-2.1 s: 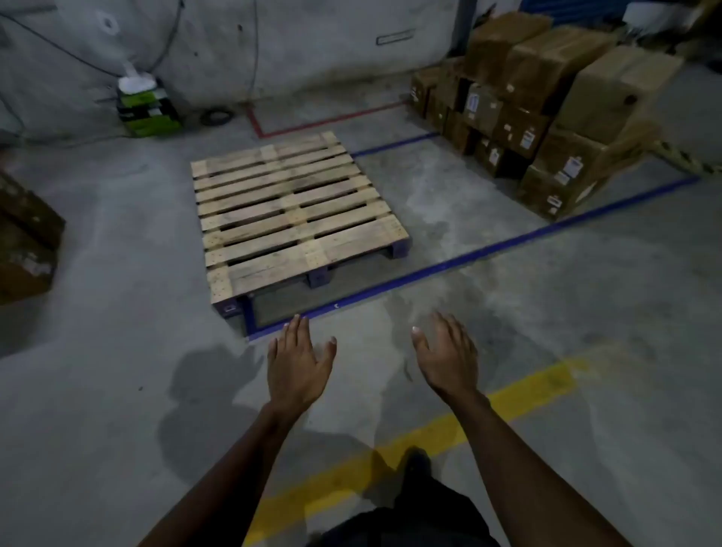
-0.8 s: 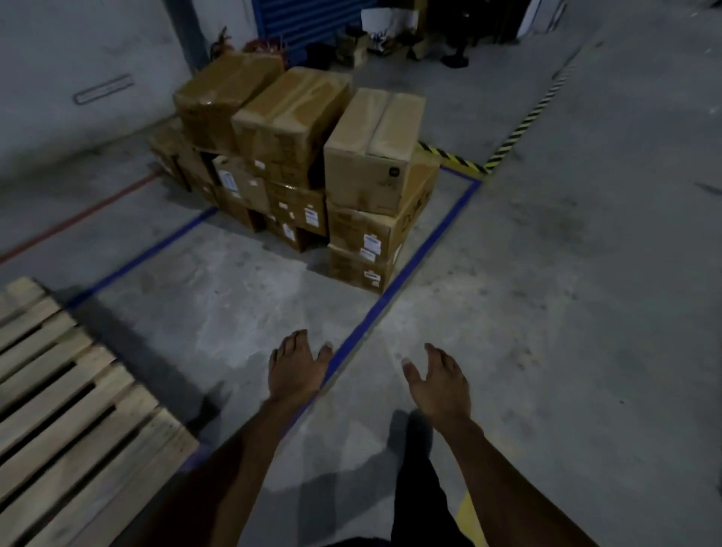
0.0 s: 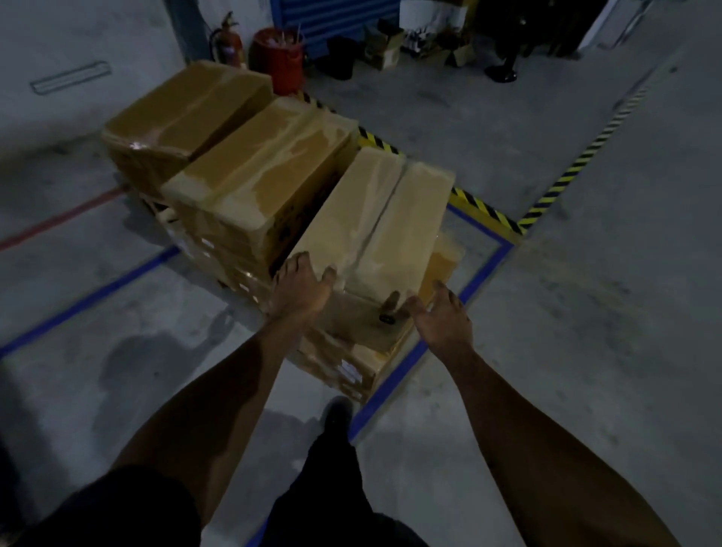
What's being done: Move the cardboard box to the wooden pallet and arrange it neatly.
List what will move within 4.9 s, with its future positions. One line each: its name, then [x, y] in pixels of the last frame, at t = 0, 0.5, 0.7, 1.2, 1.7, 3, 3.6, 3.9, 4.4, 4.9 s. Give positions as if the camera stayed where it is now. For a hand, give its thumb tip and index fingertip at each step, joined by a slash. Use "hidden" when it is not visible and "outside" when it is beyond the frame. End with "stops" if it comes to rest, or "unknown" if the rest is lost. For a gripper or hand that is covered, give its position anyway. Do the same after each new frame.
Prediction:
pale beige cardboard box: [370, 239] [381, 236] [380, 242] [376, 250] [381, 290] outside outside outside outside outside
left hand: [331, 266]/[303, 249] [337, 202]/[317, 213] [337, 202]/[316, 220] [336, 215]/[311, 230] [329, 274]/[305, 291] outside outside outside outside outside
right hand: [410, 292]/[435, 282] [406, 224]/[432, 233] [406, 224]/[431, 235] [404, 233]/[433, 246] [423, 284]/[452, 282] outside outside outside outside outside

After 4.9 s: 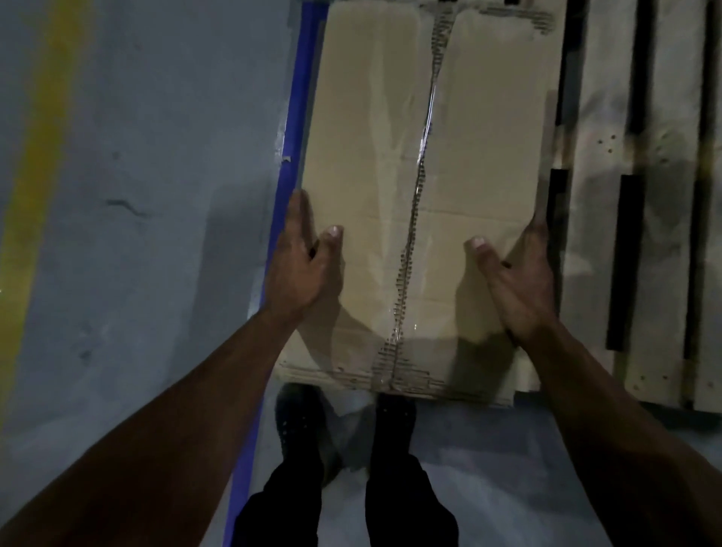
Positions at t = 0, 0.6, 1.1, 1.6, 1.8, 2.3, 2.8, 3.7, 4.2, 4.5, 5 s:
pale beige cardboard box: [417, 201] [417, 227] [411, 259] [407, 266] [406, 266] [411, 233] [415, 229] [398, 192] [395, 197] [400, 198] [405, 201]
left hand: [337, 227]/[297, 190] [322, 330]/[285, 285] [316, 347]/[309, 344] [307, 362]/[303, 362] [306, 362]/[302, 366] [309, 323]/[299, 348] [329, 206]/[322, 222] [324, 173]/[309, 190] [304, 181]/[313, 207] [289, 265]/[313, 294] [295, 319]/[322, 342]
right hand: [477, 235]/[527, 206] [459, 343]/[513, 304] [456, 376]/[515, 338] [456, 387]/[513, 351] [457, 388]/[512, 352] [411, 362]/[430, 318] [358, 151]/[376, 108] [313, 46]/[350, 25] [312, 48]/[349, 23] [310, 45]/[348, 19] [315, 50]/[351, 18]

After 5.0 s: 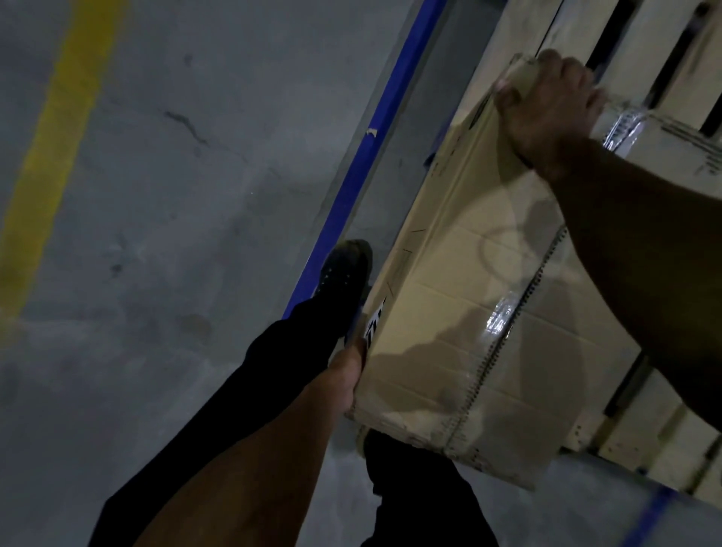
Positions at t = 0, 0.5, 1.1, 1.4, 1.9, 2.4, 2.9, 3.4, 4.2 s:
pale beige cardboard box: [528, 276] [526, 263] [514, 258] [536, 248] outside outside outside outside outside
left hand: [369, 331]/[387, 358] [356, 341]/[372, 357] [355, 337]/[375, 353] [392, 278]/[405, 296] [436, 286]/[392, 291] [428, 298]/[389, 300] [452, 296]/[414, 305] [420, 376]/[378, 346] [369, 417]/[377, 372]
right hand: [502, 84]/[547, 55] [503, 79]/[548, 52] [495, 86]/[546, 53] [504, 188]/[547, 160] [555, 357]/[601, 360] [573, 371]/[595, 371] [574, 371]/[592, 374] [524, 428]/[575, 406] [481, 465]/[534, 440]

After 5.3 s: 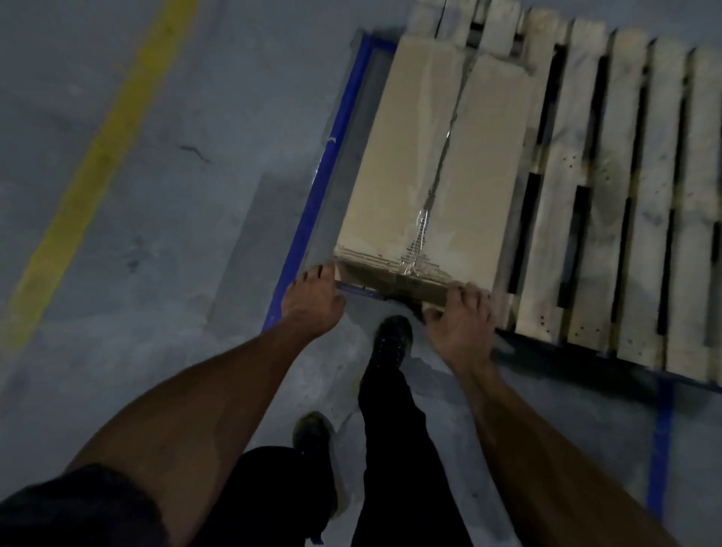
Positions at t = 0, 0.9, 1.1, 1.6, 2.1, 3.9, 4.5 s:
left hand: [344, 290]/[329, 258] outside outside unknown
right hand: [427, 304]/[454, 283] outside/[25, 482] outside unknown

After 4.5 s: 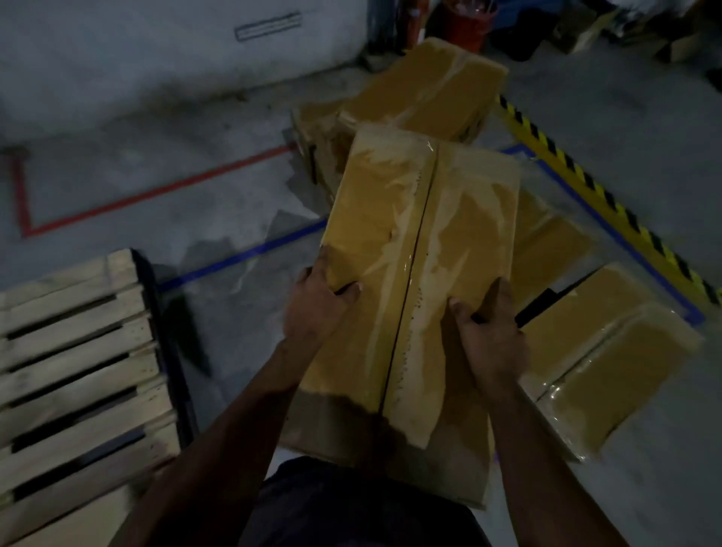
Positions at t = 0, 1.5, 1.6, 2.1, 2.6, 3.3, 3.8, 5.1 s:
brown box with tan tape and torn patches: [408, 305] [69, 264] [35, 270] outside outside outside outside outside
left hand: [361, 280]/[321, 243] outside outside outside outside [3, 496]/outside [28, 501]/outside [140, 436]/[103, 497]
right hand: [456, 296]/[511, 277] [50, 210]/[50, 163] [13, 216]/[12, 170] outside outside outside [16, 438]/outside [131, 401]/[87, 391]

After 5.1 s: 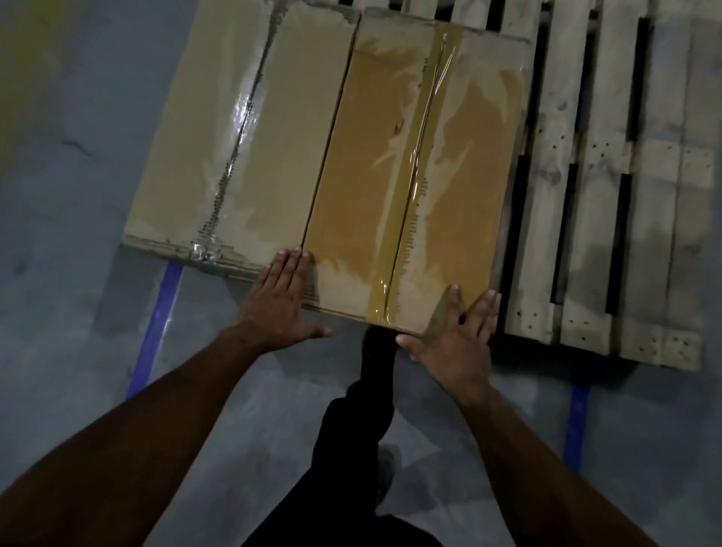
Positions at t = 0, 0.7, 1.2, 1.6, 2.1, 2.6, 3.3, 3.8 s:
brown box with tan tape and torn patches: [412, 169] [406, 179] [409, 179] [412, 194] [412, 194] [412, 194] [412, 194] hidden
left hand: [335, 328]/[301, 251] [300, 310]/[299, 253] [298, 309]/[297, 258] [318, 312]/[300, 266] [423, 470]/[404, 391] outside unknown
right hand: [397, 335]/[461, 284] [410, 336]/[460, 285] [408, 336]/[457, 286] [428, 344]/[461, 308] outside/[601, 546] unknown

